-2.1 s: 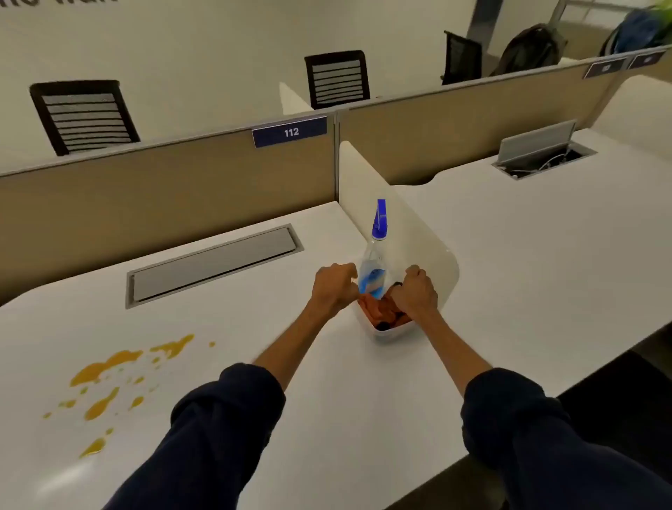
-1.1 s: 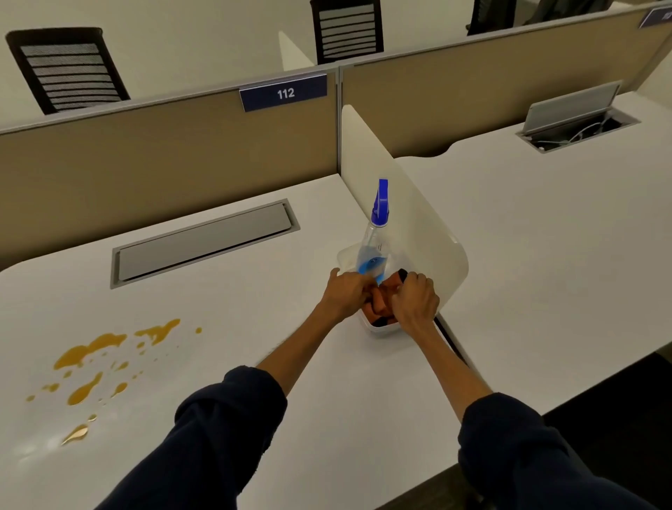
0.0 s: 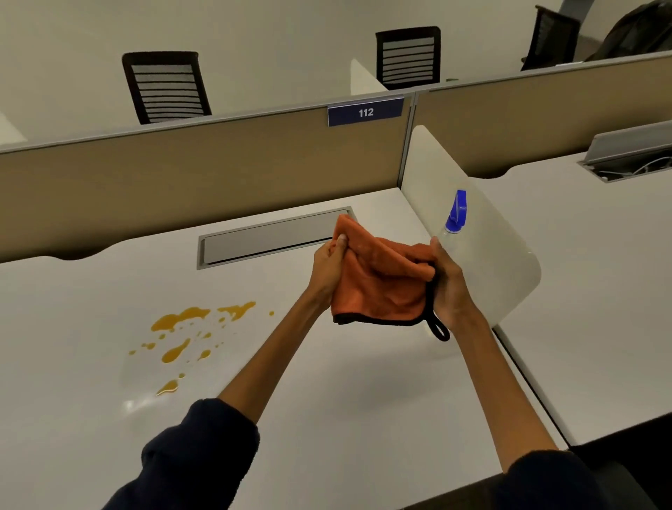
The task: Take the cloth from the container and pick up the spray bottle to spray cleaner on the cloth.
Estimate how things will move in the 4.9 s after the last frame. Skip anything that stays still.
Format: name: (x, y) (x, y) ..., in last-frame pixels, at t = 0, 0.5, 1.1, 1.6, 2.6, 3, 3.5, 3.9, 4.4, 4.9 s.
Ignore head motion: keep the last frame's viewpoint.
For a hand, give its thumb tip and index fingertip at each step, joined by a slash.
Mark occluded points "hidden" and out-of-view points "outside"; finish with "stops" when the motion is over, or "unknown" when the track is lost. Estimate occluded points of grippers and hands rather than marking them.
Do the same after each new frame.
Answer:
orange cloth with black trim: (383, 278) (327, 302) (334, 301) (325, 295) (288, 283) (279, 285) (279, 283) (276, 280) (274, 280) (284, 289)
spray bottle with blue nozzle: (450, 229) (450, 229) (450, 229) (441, 250) (344, 350) (345, 351) (362, 354) (358, 370) (371, 348) (384, 310)
left hand: (343, 235)/(353, 245) (292, 268)/(306, 278) (301, 267)/(312, 280) (301, 262)/(315, 274) (259, 255)/(280, 262) (248, 257)/(271, 263) (246, 255)/(270, 259) (239, 253)/(264, 256) (236, 254)/(261, 257) (246, 262)/(271, 265)
right hand: (433, 241)/(410, 251) (346, 291)/(347, 274) (372, 272)/(382, 279) (430, 215)/(462, 201) (302, 285)/(312, 296) (307, 289)/(320, 305) (326, 293)/(341, 313) (312, 311)/(323, 327) (338, 293)/(347, 303) (367, 272)/(372, 279)

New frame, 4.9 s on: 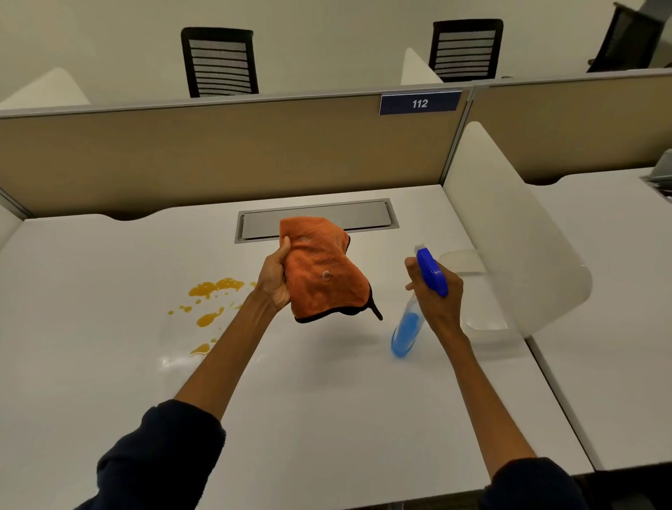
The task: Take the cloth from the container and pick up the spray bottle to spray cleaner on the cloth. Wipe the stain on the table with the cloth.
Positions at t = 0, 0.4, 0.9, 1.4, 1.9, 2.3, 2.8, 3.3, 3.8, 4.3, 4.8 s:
orange cloth with black trim: (322, 270) (316, 270) (298, 277) (226, 306) (212, 336) (220, 329) (241, 310) (212, 340) (245, 333) (278, 316) (231, 338)
spray bottle with blue nozzle: (418, 305) (414, 324) stops
left hand: (290, 240)/(312, 246) (284, 239)/(305, 246) (266, 243)/(290, 249) (189, 273)/(220, 278) (173, 302)/(208, 306) (182, 295)/(203, 298) (134, 333)/(129, 315) stops
right hand: (410, 263)/(413, 271) (415, 282)/(447, 250) (329, 264)/(349, 244) (260, 290)/(279, 278) (220, 323)/(210, 329) (222, 321)/(220, 318) (236, 304)/(240, 299) (183, 332)/(215, 312) (219, 330)/(237, 309) (251, 308)/(278, 291) (200, 350)/(209, 324)

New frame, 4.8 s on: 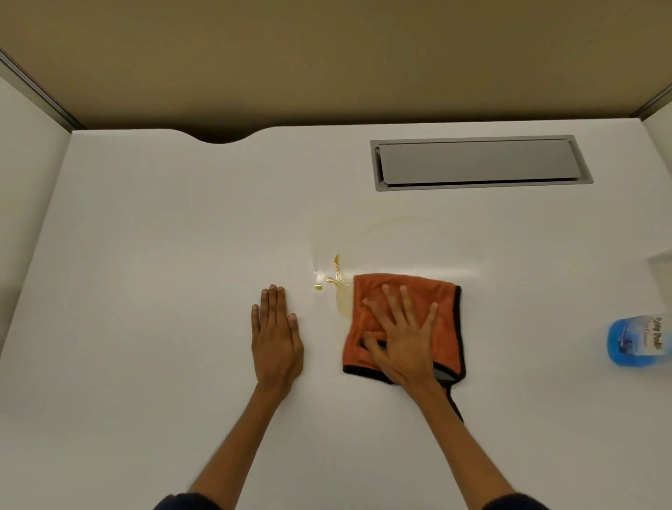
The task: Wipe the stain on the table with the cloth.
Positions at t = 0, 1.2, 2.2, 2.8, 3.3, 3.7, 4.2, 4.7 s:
orange cloth with black trim: (405, 327) (354, 308) (357, 343) (453, 282) (382, 347) (465, 286) (372, 371) (418, 293)
right hand: (366, 338)/(368, 304) (312, 317)/(309, 289) (313, 363)/(302, 332) (417, 262)/(434, 243) (343, 352)/(336, 323) (428, 270)/(435, 249) (329, 380)/(317, 353) (386, 276)/(397, 252)

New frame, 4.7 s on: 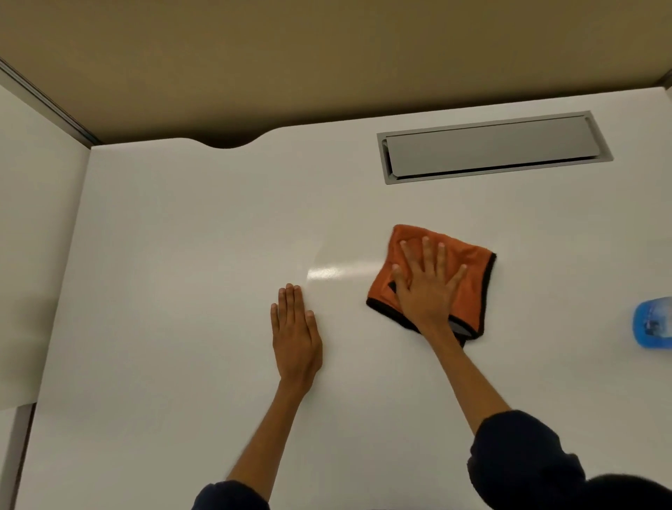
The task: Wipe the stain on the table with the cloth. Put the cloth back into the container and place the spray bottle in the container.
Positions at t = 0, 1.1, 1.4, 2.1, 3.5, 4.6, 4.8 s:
orange cloth with black trim: (433, 284) (457, 260) (358, 301) (422, 290) (374, 340) (406, 344) (438, 348)
left hand: (304, 313)/(291, 289) (304, 314)/(293, 289) (302, 312)/(293, 289) (303, 314)/(292, 290) (350, 338)/(326, 313) (366, 348)/(343, 294) (376, 357)/(402, 293)
right hand: (399, 270)/(409, 245) (418, 246)/(425, 225) (322, 309)/(312, 285) (385, 284)/(392, 256) (403, 337)/(422, 304) (430, 351)/(448, 311) (467, 366)/(490, 315)

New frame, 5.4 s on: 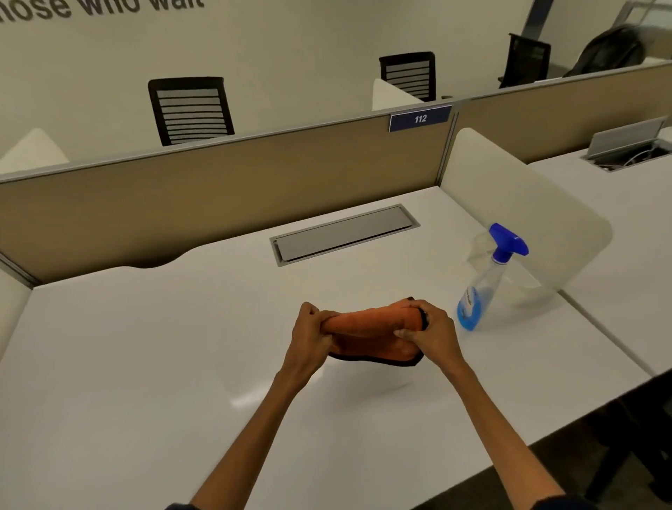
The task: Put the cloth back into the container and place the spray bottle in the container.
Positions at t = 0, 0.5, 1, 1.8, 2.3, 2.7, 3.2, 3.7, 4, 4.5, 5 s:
orange cloth with black trim: (375, 332) (435, 347) (501, 353) (544, 266) (516, 271) (514, 278) (512, 279) (524, 276) stops
left hand: (324, 334)/(341, 318) (405, 340)/(416, 330) (477, 335)/(461, 327) (541, 260)/(522, 257) (521, 265)/(511, 262) (511, 271)/(507, 265) (516, 268)/(498, 249) (530, 280)/(514, 270) (510, 318)/(506, 319) (434, 289)/(421, 283) (438, 295)/(414, 280)
right hand: (393, 331)/(404, 306) (469, 339)/(478, 330) (541, 339)/(546, 329) (577, 250)/(581, 225) (546, 255)/(538, 240) (539, 260)/(532, 241) (535, 261)/(528, 250) (527, 255)/(515, 256) (513, 272)/(500, 262) (480, 285)/(487, 260) (475, 291)/(477, 270)

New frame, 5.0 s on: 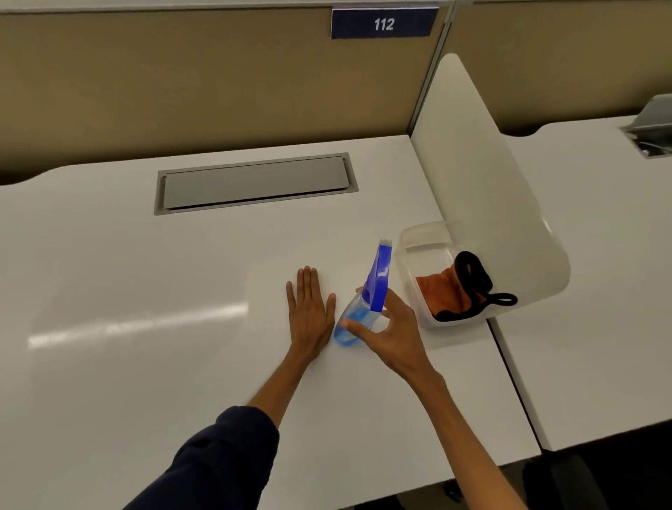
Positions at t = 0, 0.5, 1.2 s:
spray bottle with blue nozzle: (366, 300) (481, 208) (450, 230)
right hand: (348, 319)/(371, 285) (448, 220)/(474, 194) (428, 236)/(450, 221)

